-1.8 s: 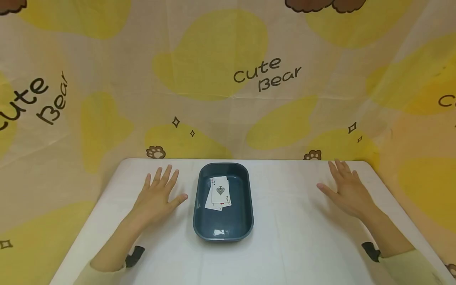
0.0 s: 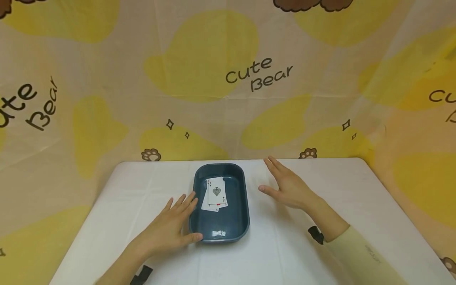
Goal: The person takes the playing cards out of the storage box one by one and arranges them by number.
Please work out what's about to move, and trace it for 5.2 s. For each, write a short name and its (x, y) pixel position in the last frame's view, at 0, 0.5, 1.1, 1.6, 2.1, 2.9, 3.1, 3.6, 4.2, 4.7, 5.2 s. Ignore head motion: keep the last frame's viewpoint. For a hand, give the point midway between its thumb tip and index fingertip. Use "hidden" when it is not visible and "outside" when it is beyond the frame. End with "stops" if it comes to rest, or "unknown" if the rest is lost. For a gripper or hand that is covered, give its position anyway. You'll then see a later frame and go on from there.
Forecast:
right hand: (260, 173) (239, 175) (217, 182) (209, 183) (210, 186) (209, 192) (209, 192) (209, 191) (207, 194) stops

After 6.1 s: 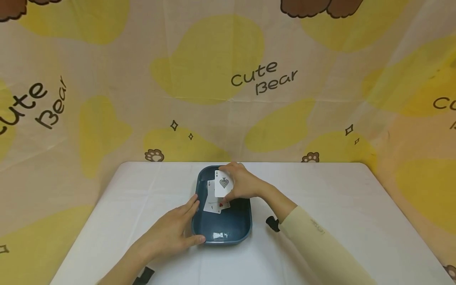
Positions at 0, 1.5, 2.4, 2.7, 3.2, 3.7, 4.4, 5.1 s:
ace of spades card: (224, 183) (261, 178) (267, 185) (267, 186) (267, 188) stops
right hand: (217, 185) (256, 179) (262, 188) (262, 189) (262, 191) (261, 191) (261, 191) (258, 178)

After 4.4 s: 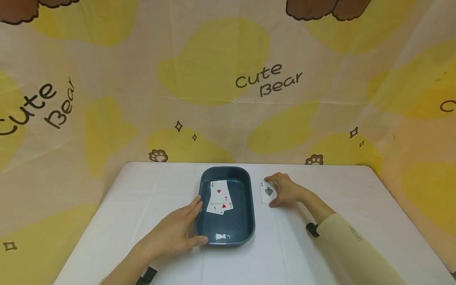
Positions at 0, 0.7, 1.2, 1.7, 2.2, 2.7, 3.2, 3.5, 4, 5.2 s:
right hand: (264, 193) (261, 180) (253, 177) (236, 181) (220, 184) (214, 187) (212, 191) stops

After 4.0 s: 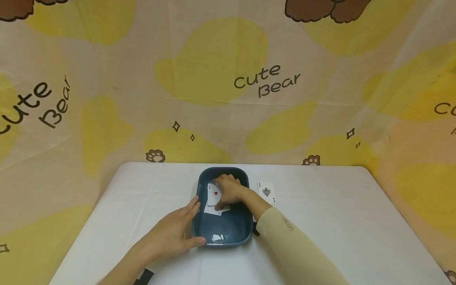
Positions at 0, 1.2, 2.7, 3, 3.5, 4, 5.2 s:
ace of hearts card: (216, 193) (216, 192) (228, 183) (235, 182) (252, 180) (264, 183) (285, 189)
right hand: (210, 195) (209, 194) (222, 185) (229, 184) (247, 181) (259, 185) (280, 190)

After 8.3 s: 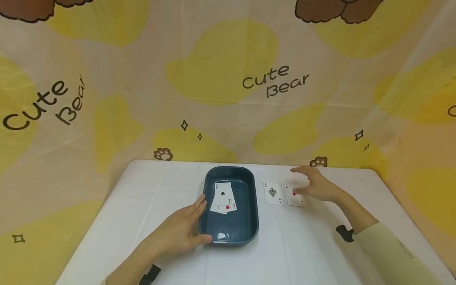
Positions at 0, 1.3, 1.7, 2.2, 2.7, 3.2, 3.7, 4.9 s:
right hand: (290, 181) (256, 180) (239, 182) (226, 184) (217, 186) (216, 192) (216, 195) (215, 196)

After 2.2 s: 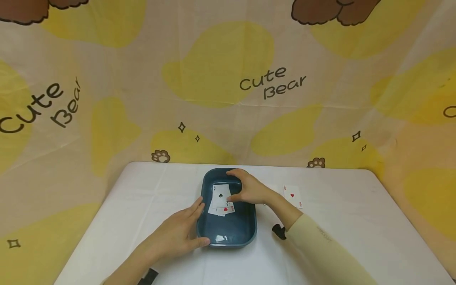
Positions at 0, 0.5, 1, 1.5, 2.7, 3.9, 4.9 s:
ace of clubs card: (221, 196) (221, 196) (221, 196) (220, 196) (219, 196) (221, 191) (239, 184)
right hand: (224, 186) (215, 188) (214, 194) (214, 196) (213, 198) (215, 192) (234, 185)

